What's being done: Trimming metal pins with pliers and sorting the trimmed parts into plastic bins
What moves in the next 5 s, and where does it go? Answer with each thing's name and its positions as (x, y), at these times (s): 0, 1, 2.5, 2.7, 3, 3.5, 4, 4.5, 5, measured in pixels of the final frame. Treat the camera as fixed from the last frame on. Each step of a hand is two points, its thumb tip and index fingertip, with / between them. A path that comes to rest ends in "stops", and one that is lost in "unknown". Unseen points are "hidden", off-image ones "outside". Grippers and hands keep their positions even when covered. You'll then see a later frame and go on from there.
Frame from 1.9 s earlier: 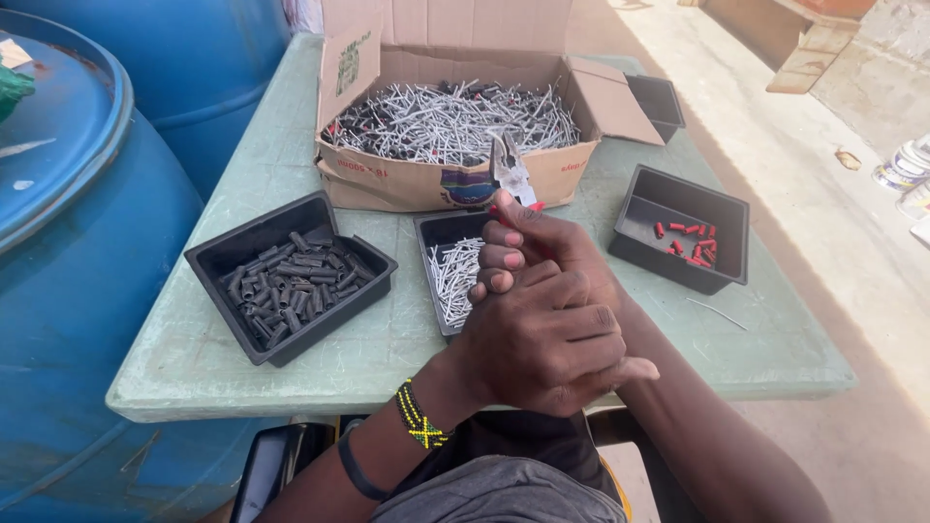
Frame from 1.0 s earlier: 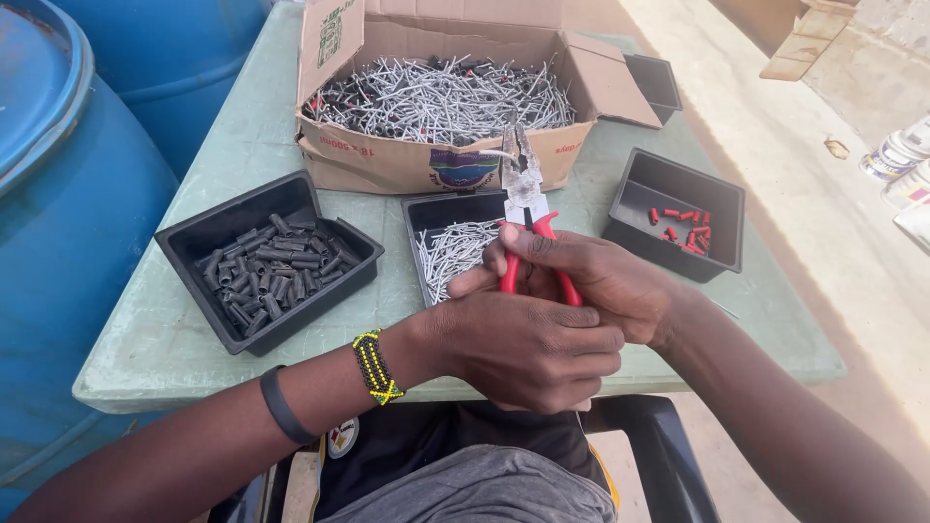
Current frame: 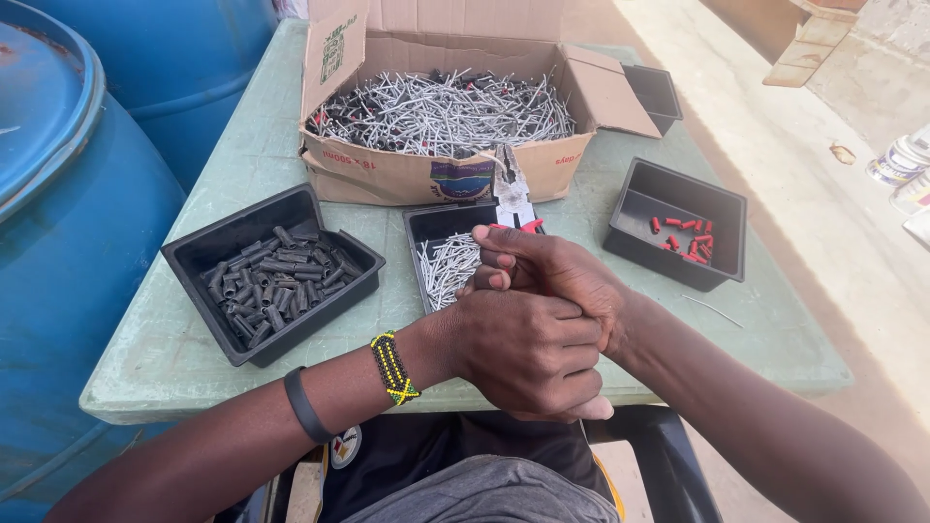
red-handled pliers: (519, 230) (521, 243) (540, 219) (537, 216) (526, 217) (521, 219) (536, 224) (527, 231) (547, 235)
thin metal pin: (494, 158) (492, 172) (517, 156) (517, 159) (509, 160) (504, 164) (504, 176) (474, 167) (485, 174)
left hand: (597, 409)/(564, 376) (600, 471)/(570, 410) (506, 168)/(482, 126) (494, 179)/(466, 183) (489, 183)/(468, 193) (474, 177)/(470, 200) (470, 184)/(477, 213) (451, 167)/(461, 200) (459, 173)/(468, 198)
right hand: (471, 232)/(504, 264) (477, 242)/(514, 268) (504, 228)/(512, 258) (499, 222)/(491, 248) (491, 225)/(476, 242) (485, 224)/(476, 245) (517, 240)/(518, 274) (530, 226)/(488, 249) (536, 234)/(526, 272)

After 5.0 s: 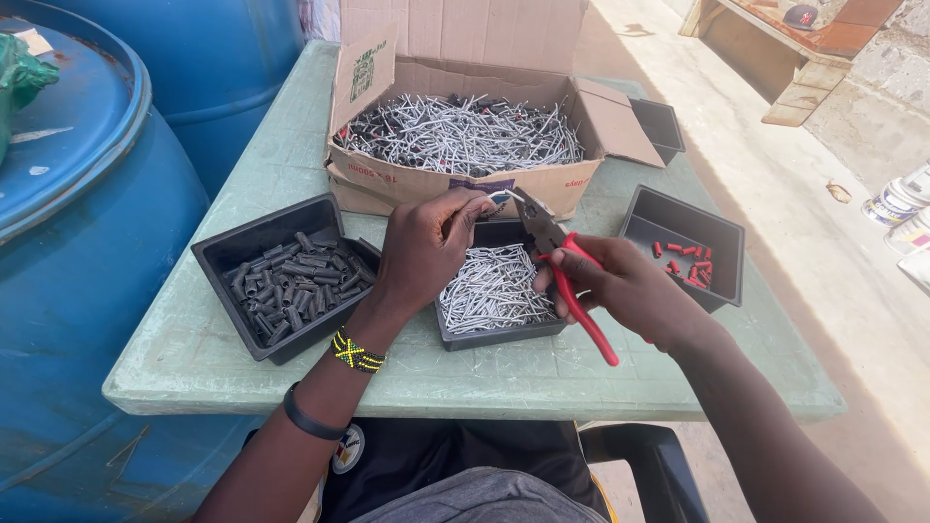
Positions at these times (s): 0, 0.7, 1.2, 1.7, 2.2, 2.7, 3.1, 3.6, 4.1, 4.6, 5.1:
red-handled pliers: (559, 251) (576, 254) (625, 258) (611, 292) (594, 297) (578, 302) (580, 300) (565, 285) (552, 282) (549, 282) (562, 256)
thin metal pin: hidden hidden hidden hidden hidden hidden (448, 66) (529, 194) (513, 233) (522, 235) (521, 206)
left hand: (481, 190)/(487, 215) (473, 209)/(474, 206) (384, 143)/(415, 123) (398, 127)/(423, 120) (411, 109)/(413, 112) (418, 127)/(412, 132) (444, 68)/(456, 64) (517, 189)/(517, 181) (520, 232)/(519, 228) (519, 238)/(516, 234) (601, 324)/(600, 300)
right hand: (550, 251)/(538, 286) (572, 261)/(583, 286) (630, 257)/(591, 267) (618, 295)/(578, 301) (601, 298)/(565, 305) (584, 305)/(547, 316) (590, 299)/(545, 300) (573, 287)/(530, 275) (556, 275)/(522, 279) (544, 273)/(518, 287) (557, 255)/(535, 271)

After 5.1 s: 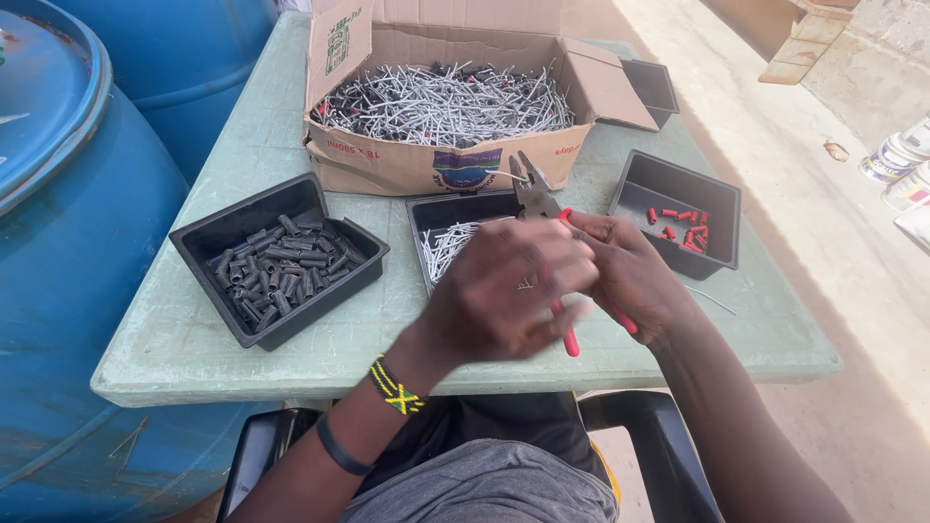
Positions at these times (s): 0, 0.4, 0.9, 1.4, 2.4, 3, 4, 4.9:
red-handled pliers: (552, 225) (517, 232) (535, 230) (532, 247) (537, 256) (533, 257) (542, 244) (546, 223)
thin metal pin: (507, 174) (473, 171) (499, 162) (489, 187) (503, 182) (507, 181) (518, 187) (490, 176)
left hand: (592, 293)/(592, 268) (616, 354)/(599, 329) (631, 380)/(628, 356) (634, 402)/(624, 347) (622, 464)/(601, 401) (616, 417)/(582, 412) (492, 196)/(505, 178) (481, 186)/(495, 196)
right hand: (547, 224)/(525, 242) (504, 236)/(482, 270) (521, 233)/(491, 240) (510, 247)/(503, 276) (517, 271)/(470, 318) (500, 263)/(526, 309) (526, 246)/(485, 253) (541, 211)/(492, 244)

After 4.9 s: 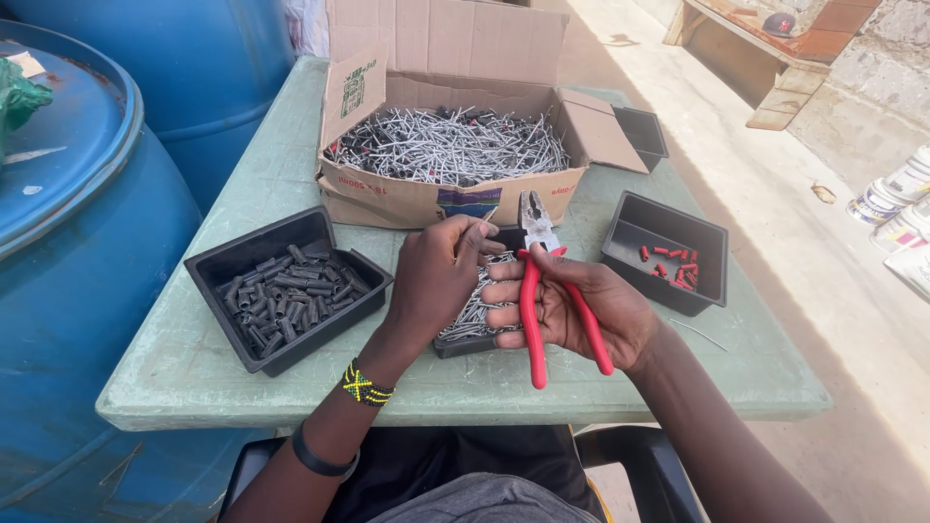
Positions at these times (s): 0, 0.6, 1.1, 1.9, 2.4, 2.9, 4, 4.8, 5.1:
red-handled pliers: (543, 259) (547, 266) (561, 269) (548, 274) (553, 289) (536, 294) (541, 303) (538, 283) (539, 294)
thin metal pin: hidden hidden hidden (429, 93) (524, 180) (508, 222) (513, 251) (514, 224) hidden
left hand: (482, 223)/(496, 232) (417, 167)/(438, 154) (459, 171)/(461, 147) (438, 95)/(444, 81) (519, 181)/(526, 171) (490, 224)/(499, 224) (510, 254)/(518, 262) (648, 467)/(616, 417) (666, 496)/(619, 438)
right hand: (539, 248)/(492, 277) (544, 252)/(468, 273) (559, 284)/(489, 287) (549, 292)/(484, 283) (556, 321)/(486, 284) (540, 332)/(476, 292) (525, 296)/(493, 332) (536, 284)/(485, 309) (519, 287)/(538, 330)

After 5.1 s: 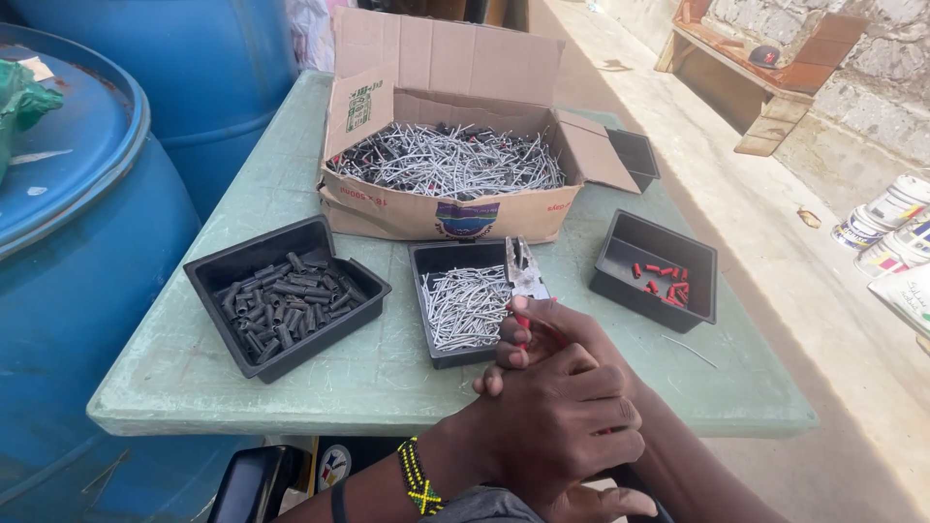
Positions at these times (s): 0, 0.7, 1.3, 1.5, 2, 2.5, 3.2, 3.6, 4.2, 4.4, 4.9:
red-handled pliers: (532, 304) (523, 273) (508, 290) (515, 289) (522, 278) (521, 298) (533, 288) (555, 282) (542, 289) (543, 287) (534, 291)
thin metal pin: hidden hidden (486, 244) (486, 240) (479, 224) (472, 234) (477, 258) hidden hidden hidden hidden
left hand: (654, 501)/(610, 445) (604, 377)/(584, 362) (488, 250)/(473, 239) (488, 246)/(473, 260) (454, 217)/(454, 259) (457, 221)/(468, 265) (470, 254)/(477, 237) (441, 222)/(472, 206) (348, 276)/(369, 275) (290, 313)/(303, 314) (346, 204)/(360, 217)
right hand: (512, 297)/(530, 339) (499, 281)/(491, 296) (482, 280)/(455, 291) (494, 285)/(463, 294) (493, 273)/(483, 293) (507, 292)/(474, 321) (534, 271)/(482, 282) (559, 266)/(509, 261) (548, 278)/(502, 273) (543, 281)/(502, 277) (540, 283)/(494, 277)

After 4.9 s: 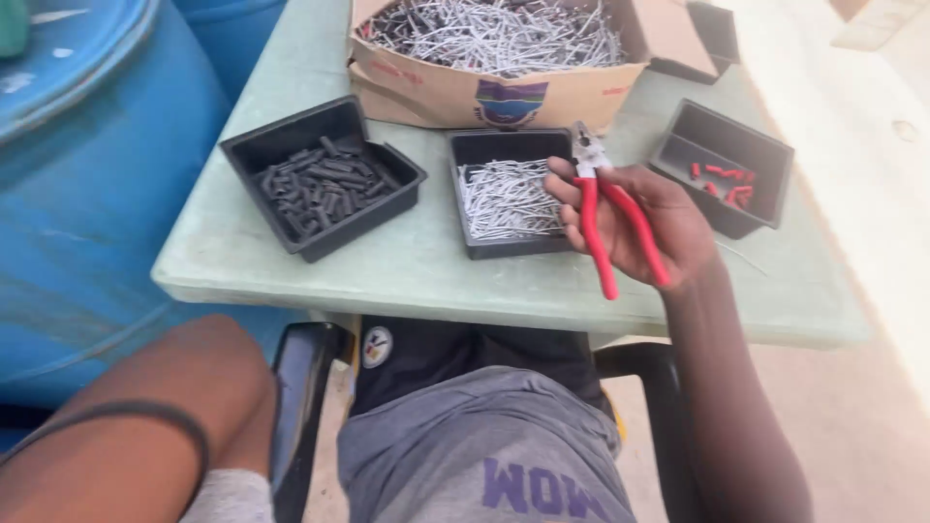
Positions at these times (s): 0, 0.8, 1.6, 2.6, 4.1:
red-handled pliers: (599, 186) (605, 191) (597, 195) (558, 200) (564, 180)
thin metal pin: hidden hidden outside (537, 142) (538, 119)
left hand: (404, 66)/(418, 83) (471, 35)/(474, 44) outside (541, 143)/(538, 138) (692, 364)/(628, 316)
right hand: (607, 177)/(555, 170) (593, 185)/(548, 171) (584, 206)/(545, 164) (548, 213)/(517, 180) (548, 173)/(551, 214)

